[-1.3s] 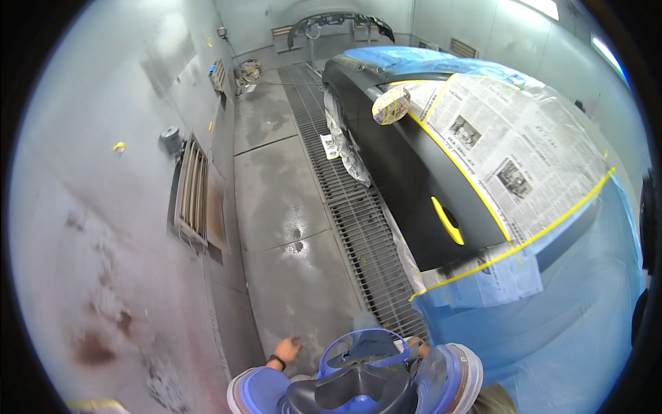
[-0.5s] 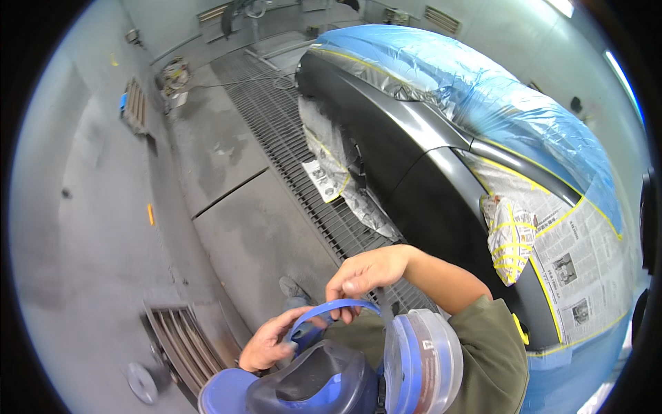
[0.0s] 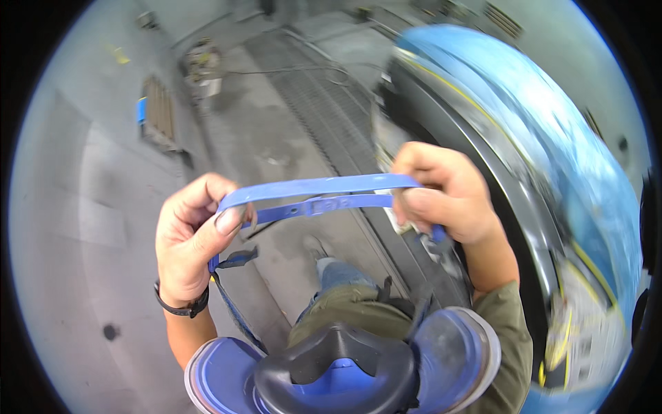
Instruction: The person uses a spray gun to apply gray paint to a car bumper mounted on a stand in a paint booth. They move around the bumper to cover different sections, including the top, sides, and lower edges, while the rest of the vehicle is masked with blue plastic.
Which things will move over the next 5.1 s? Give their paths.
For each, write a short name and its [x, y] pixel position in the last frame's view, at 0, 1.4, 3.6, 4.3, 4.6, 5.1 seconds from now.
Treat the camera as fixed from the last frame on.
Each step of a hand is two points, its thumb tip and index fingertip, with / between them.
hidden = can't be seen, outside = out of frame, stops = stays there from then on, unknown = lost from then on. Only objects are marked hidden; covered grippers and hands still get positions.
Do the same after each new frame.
gray spray gun with paint cup: [147, 20] [147, 20] [147, 20] [150, 35] [153, 35] [171, 21]
gray air hose: [290, 70] [290, 70] [290, 70] [256, 49] [253, 45] [252, 37]
left hand: [230, 222]/[237, 217] outside [174, 14]/[169, 17] [162, 39]/[160, 43] [167, 38]/[165, 42] [173, 33]/[170, 37]
right hand: [404, 201]/[398, 194] outside outside [210, 3]/[213, 5] [210, 6]/[213, 8] [207, 9]/[210, 11]

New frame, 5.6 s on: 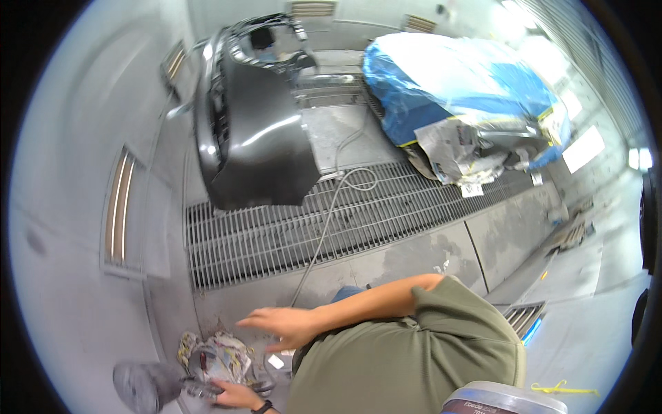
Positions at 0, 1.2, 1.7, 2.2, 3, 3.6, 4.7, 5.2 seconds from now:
gray spray gun with paint cup: [165, 386] [513, 144] [529, 155] [542, 149] [568, 125] [551, 114] [542, 112] [552, 119]
gray air hose: [323, 236] [446, 229] [491, 217] [517, 213] [551, 183] [545, 171] stops
left hand: [210, 380]/[205, 384] [507, 175]/[508, 172] [527, 181]/[528, 177] [500, 218]/[499, 206] [501, 230]/[496, 233] [519, 220]/[517, 225] [512, 221]/[510, 225] [513, 213]/[511, 216]
right hand: [272, 351]/[240, 323] [492, 175]/[489, 165] [519, 181]/[512, 171] [540, 168]/[533, 164] [569, 128]/[562, 131] [549, 112]/[545, 118] [540, 110]/[536, 117] [552, 122]/[547, 128]

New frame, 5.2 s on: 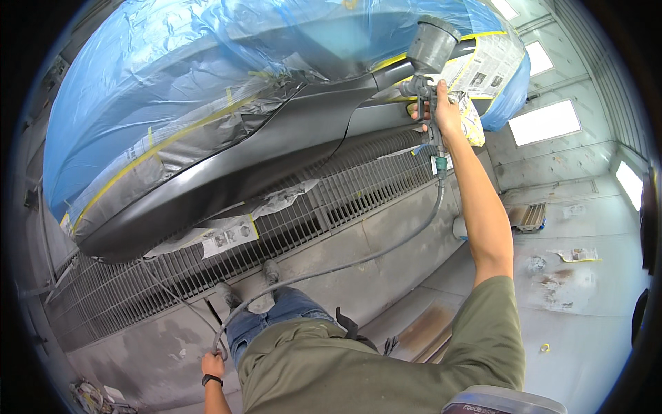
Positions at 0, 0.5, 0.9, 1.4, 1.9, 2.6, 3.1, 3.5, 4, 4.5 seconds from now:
gray spray gun with paint cup: [426, 70] [313, 75] [359, 86] [398, 93] [147, 158] [57, 242] [204, 142] [392, 120] [307, 135] [62, 261]
gray air hose: [341, 267] [297, 282] [311, 285] [295, 279] [222, 345] [197, 344] [254, 334] [274, 308] [243, 322] [186, 351]
left hand: [217, 353]/[217, 354] [199, 366]/[200, 370] [198, 361]/[198, 364] [193, 353]/[194, 350] [181, 384]/[179, 381] [205, 398]/[203, 393] [183, 370]/[183, 366] [187, 347]/[185, 342] [175, 349]/[174, 352] [175, 386]/[175, 387]
right hand: [443, 80]/[419, 98] [333, 90]/[316, 109] [379, 105]/[356, 114] [398, 116]/[387, 136] [153, 180]/[176, 196] [62, 249]/[79, 249] [218, 166]/[224, 181] [401, 143]/[381, 156] [306, 168]/[303, 181] [78, 283]/[83, 268]

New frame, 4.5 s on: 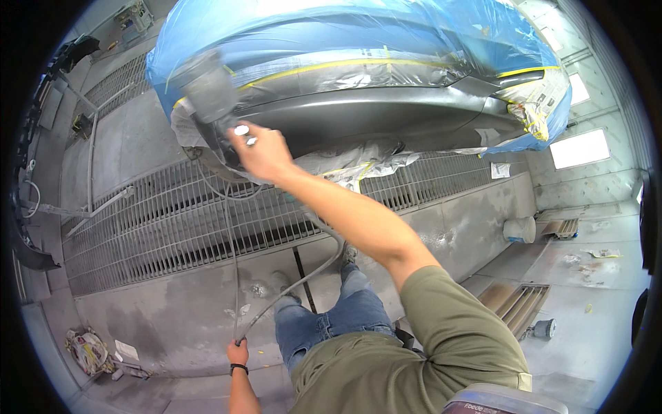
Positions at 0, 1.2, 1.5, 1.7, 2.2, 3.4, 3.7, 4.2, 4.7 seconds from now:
gray spray gun with paint cup: [215, 103] [511, 132] [492, 130] [441, 128] [212, 151] [486, 144] [406, 142] [225, 184] [436, 145]
gray air hose: [316, 272] [419, 217] [382, 214] [355, 223] [314, 223] [373, 214] [345, 228] [292, 230] [354, 223]
left hand: [244, 338]/[240, 341] [295, 244]/[288, 244] [273, 231]/[265, 229] [258, 228]/[251, 227] [244, 241]/[238, 241] [279, 231]/[272, 233] [263, 235]/[256, 236] [253, 247]/[247, 248] [274, 232]/[268, 232]
right hand: [232, 133]/[241, 127] [509, 143]/[497, 145] [486, 140]/[476, 141] [444, 140]/[435, 138] [229, 164]/[233, 163] [476, 151]/[470, 151] [402, 162]/[396, 155] [247, 199]/[249, 190] [433, 162]/[418, 162]

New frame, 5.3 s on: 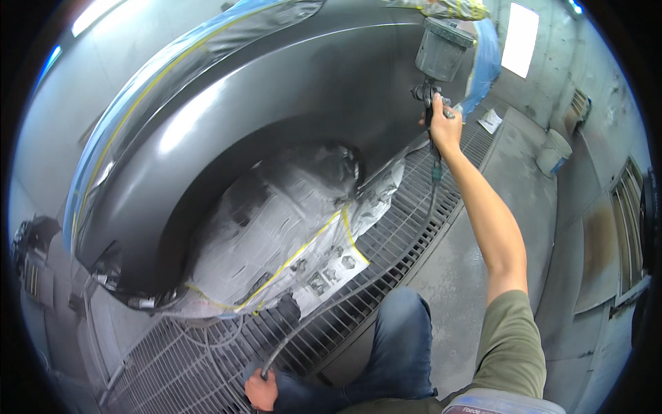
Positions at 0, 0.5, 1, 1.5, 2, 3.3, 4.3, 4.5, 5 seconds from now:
gray spray gun with paint cup: [437, 70] [146, 308] [311, 139] [454, 92] [396, 158] [441, 146] [404, 194] [406, 190] [410, 189]
gray air hose: [362, 287] [287, 358] [347, 319] [384, 264] [358, 296] [381, 269] [361, 305] [360, 302] [354, 294]
left hand: [272, 370]/[266, 375] [260, 390]/[254, 392] [263, 382]/[257, 386] [285, 354]/[277, 363] [279, 362]/[272, 367] [285, 354]/[278, 361] [254, 360]/[246, 369] [249, 362]/[240, 371] [240, 368]/[235, 377]
right hand: [434, 93]/[426, 113] [204, 336]/[203, 318] [334, 184]/[329, 201] [454, 109]/[442, 118] [405, 190]/[390, 195] [438, 165]/[427, 173] [411, 212]/[401, 221] [412, 208]/[401, 217] [407, 205]/[395, 213]

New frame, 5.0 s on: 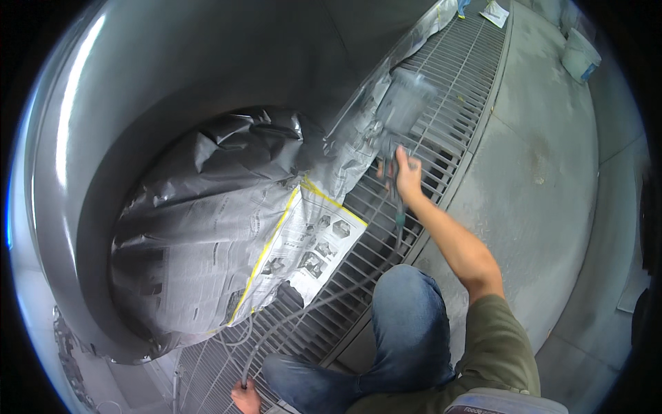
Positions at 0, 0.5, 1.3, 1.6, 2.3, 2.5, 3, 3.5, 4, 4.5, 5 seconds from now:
gray spray gun with paint cup: [398, 122] [374, 132] [235, 370] outside hidden outside hidden hidden hidden hidden hidden
gray air hose: [341, 293] [301, 312] [209, 398] [197, 407] outside outside hidden hidden outside outside outside
left hand: [249, 379]/[248, 386] [243, 386]/[244, 391] [261, 399]/[262, 403] outside outside outside outside unknown
right hand: [398, 148]/[385, 162] [368, 168]/[353, 178] [239, 346]/[216, 335] [223, 405]/[197, 392] unknown

